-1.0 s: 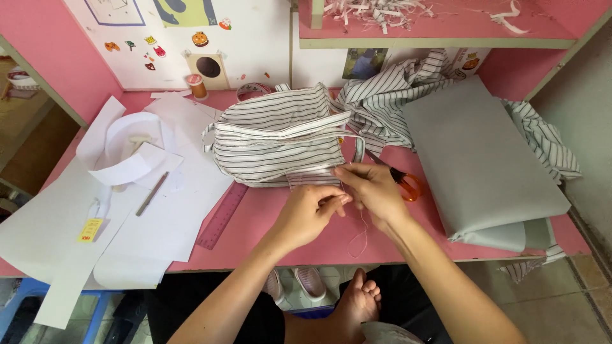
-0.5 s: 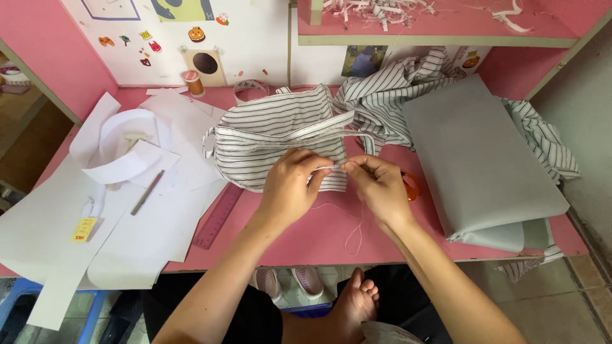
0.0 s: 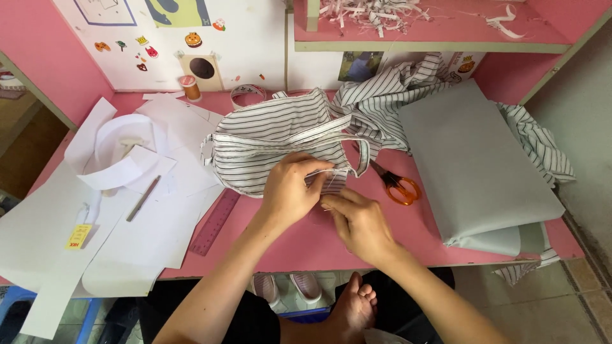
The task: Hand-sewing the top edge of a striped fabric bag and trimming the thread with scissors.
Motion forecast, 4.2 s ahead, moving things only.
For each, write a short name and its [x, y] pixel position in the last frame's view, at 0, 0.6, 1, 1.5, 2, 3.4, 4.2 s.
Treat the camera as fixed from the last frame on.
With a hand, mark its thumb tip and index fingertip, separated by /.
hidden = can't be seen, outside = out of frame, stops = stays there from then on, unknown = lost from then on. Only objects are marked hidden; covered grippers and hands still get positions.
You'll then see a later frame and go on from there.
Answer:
sewing needle with white thread: [325, 204] [353, 171] [344, 166] [378, 158] [339, 178] stops
left hand: [327, 173]/[333, 168] [336, 166]/[343, 167] [337, 181]/[336, 189] [336, 240]/[346, 234] [332, 172]/[336, 161] [324, 169]/[332, 170] [328, 171]/[333, 173]
right hand: [335, 203]/[319, 200] [358, 180]/[354, 168] [347, 167]/[339, 165] [376, 169]/[365, 158] [342, 183]/[330, 184] [340, 179]/[328, 184] [343, 180]/[332, 180]

